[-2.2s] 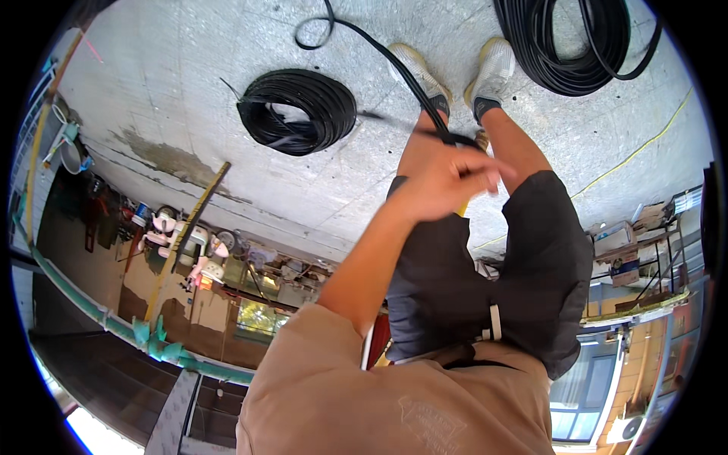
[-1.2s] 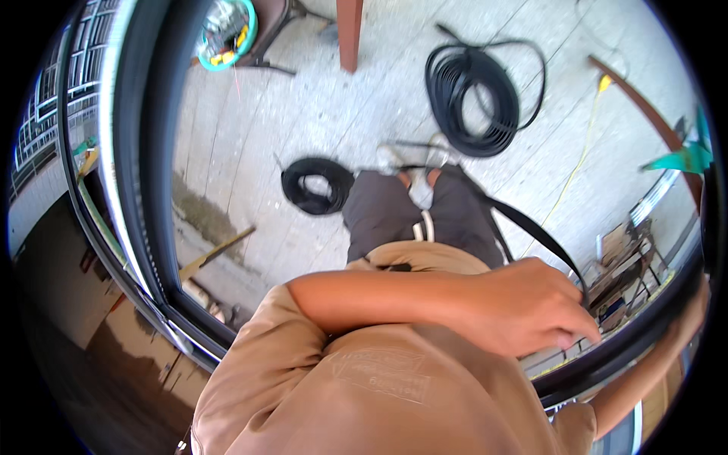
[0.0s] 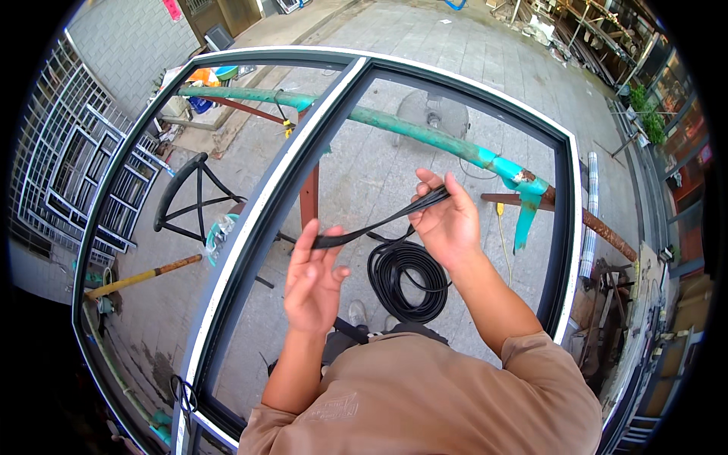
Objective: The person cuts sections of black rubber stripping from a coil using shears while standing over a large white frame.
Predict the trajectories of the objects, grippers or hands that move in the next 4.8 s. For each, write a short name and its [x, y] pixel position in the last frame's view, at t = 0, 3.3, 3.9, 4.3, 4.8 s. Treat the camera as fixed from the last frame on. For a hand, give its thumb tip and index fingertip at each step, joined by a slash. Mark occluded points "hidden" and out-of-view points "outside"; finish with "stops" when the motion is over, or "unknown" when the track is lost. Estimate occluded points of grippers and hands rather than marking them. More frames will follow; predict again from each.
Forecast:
black rubber strips: [381, 223] [451, 198] [422, 242] [392, 253] [376, 262]
left hand: [316, 272]/[315, 225] [406, 282]/[414, 287] [329, 287]/[334, 285] [302, 309]/[307, 306] [336, 253]/[374, 254]
right hand: [451, 176]/[418, 178] [553, 46]/[542, 45] [459, 169]/[448, 189] [399, 242]/[402, 254] [365, 297]/[373, 299]

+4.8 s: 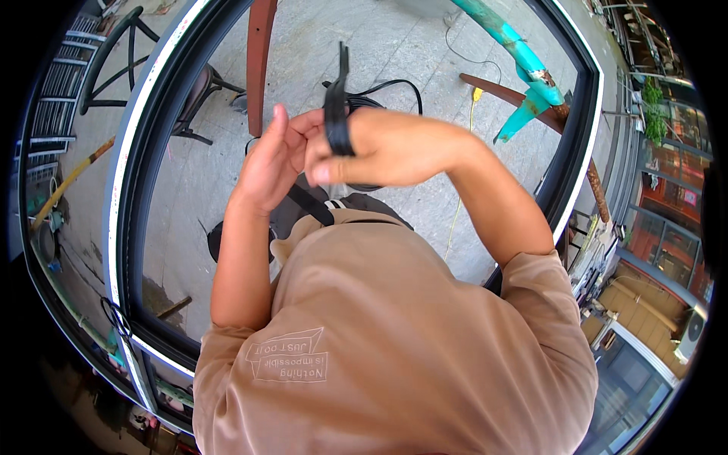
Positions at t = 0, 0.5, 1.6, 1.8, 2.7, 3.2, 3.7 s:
black rubber strips: [338, 119] [329, 84] outside outside outside outside outside
left hand: [278, 102]/[335, 108] [275, 42]/[295, 39] outside outside outside outside outside
right hand: [316, 176]/[327, 177] [389, 142]/[403, 142] outside outside outside outside outside

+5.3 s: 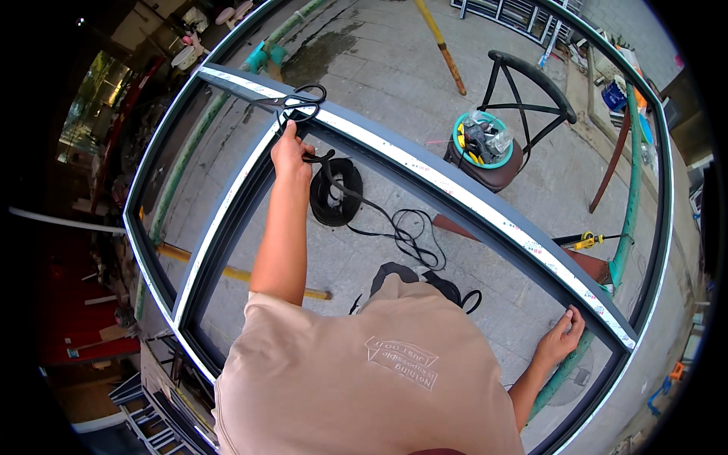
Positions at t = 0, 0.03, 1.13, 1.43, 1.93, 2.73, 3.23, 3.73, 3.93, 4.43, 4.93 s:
black rubber strips: [322, 162] [322, 160] [548, 318] [527, 304] [583, 340] [593, 360] [599, 359] [603, 353] [604, 349] [604, 345] [605, 343]
black-handled metal shears: [292, 104] [292, 104] [570, 301] [586, 336] [571, 411] [585, 385] [595, 381] [600, 376] [602, 371] [605, 369] [611, 364]
left hand: [288, 120]/[294, 132] [289, 119]/[296, 131] [535, 328]/[539, 313] [524, 314]/[524, 314] [578, 352]/[564, 353] [587, 363]/[579, 353] [589, 358]/[577, 351] [594, 355]/[579, 350] [596, 353]/[583, 351] [601, 348]/[586, 351] [599, 343]/[593, 346]
right hand: [572, 314]/[573, 310] [570, 314]/[571, 309] [541, 314]/[560, 293] [555, 334]/[564, 325] [548, 405]/[565, 419] [550, 403]/[558, 401] [561, 395]/[579, 392] [578, 381]/[595, 388] [582, 374]/[592, 384] [594, 366]/[596, 377] [599, 355]/[602, 369]

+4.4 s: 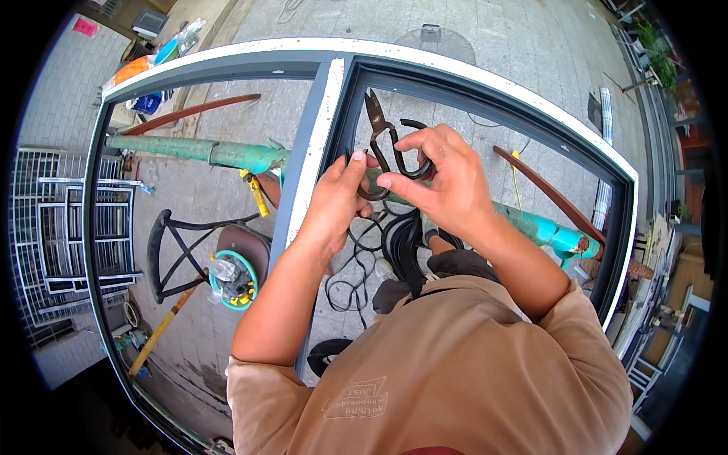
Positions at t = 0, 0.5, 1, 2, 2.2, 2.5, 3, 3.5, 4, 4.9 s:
black rubber strips: [349, 159] [346, 159] [350, 168] [353, 167] [354, 169] [353, 168] [342, 158] [348, 174] [363, 167] [352, 171]
black-handled metal shears: [386, 142] [374, 136] [380, 145] [387, 145] [389, 149] [388, 145] [376, 138] [375, 149] [389, 144] [370, 145]
left hand: [359, 151]/[375, 168] [352, 163]/[362, 164] [360, 174]/[365, 168] [365, 177]/[370, 166] [360, 178]/[370, 169] [359, 176]/[370, 166] [344, 165]/[360, 153] [363, 182]/[366, 182] [381, 181]/[381, 187] [357, 181]/[366, 181]
right hand: [384, 183]/[407, 150] [364, 181]/[389, 143] [378, 198]/[392, 165] [399, 176]/[407, 147] [407, 164]/[406, 146] [416, 147]/[405, 133] [406, 135]/[392, 125] [404, 152]/[389, 148] [422, 153]/[408, 152] [388, 142]/[372, 139]

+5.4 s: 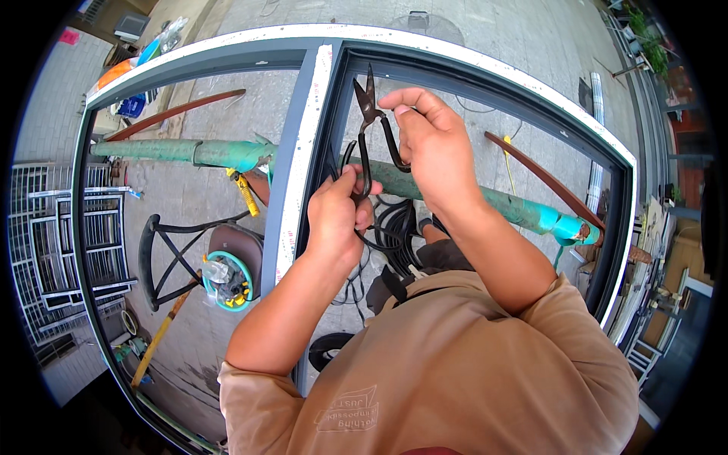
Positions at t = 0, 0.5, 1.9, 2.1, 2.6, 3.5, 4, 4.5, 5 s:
black rubber strips: [344, 159] [338, 165] [349, 157] [346, 160] [343, 161] [335, 155] [334, 165] stops
black-handled metal shears: [373, 125] [362, 136] [377, 127] [375, 129] [373, 129] stops
left hand: [348, 169]/[359, 172] [346, 174]/[355, 174] [360, 170]/[369, 185] [360, 173]/[369, 188] [351, 174]/[360, 189] [347, 168]/[356, 169] [354, 177]/[361, 178] stops
right hand: [400, 113]/[381, 110] [394, 143]/[379, 139] [412, 129]/[397, 124] [416, 128]/[402, 123] [411, 129]/[397, 121] [397, 137]/[386, 132] [398, 136]/[388, 130] [401, 134]/[390, 126] [403, 130]/[391, 123]

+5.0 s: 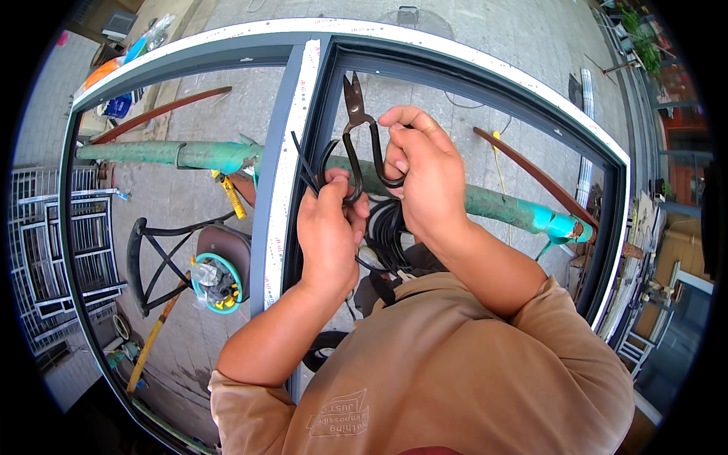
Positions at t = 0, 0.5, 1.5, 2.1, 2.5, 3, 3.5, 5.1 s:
black rubber strips: [320, 166] [316, 166] [337, 165] [334, 163] [338, 165] [360, 159] [365, 154] [366, 156]
black-handled metal shears: [361, 130] [354, 128] [367, 130] [369, 129] [377, 134] [396, 166] stops
left hand: [340, 179]/[347, 178] [334, 172]/[346, 173] [360, 178]/[366, 183] [354, 178]/[359, 183] [363, 180]/[367, 182] stops
right hand: [397, 130]/[385, 122] [385, 130]/[372, 125] [404, 135]/[392, 129] [401, 144]/[389, 141] [423, 127]/[419, 120] [363, 80]/[361, 68] [358, 72]/[359, 67] [363, 70]/[361, 65]

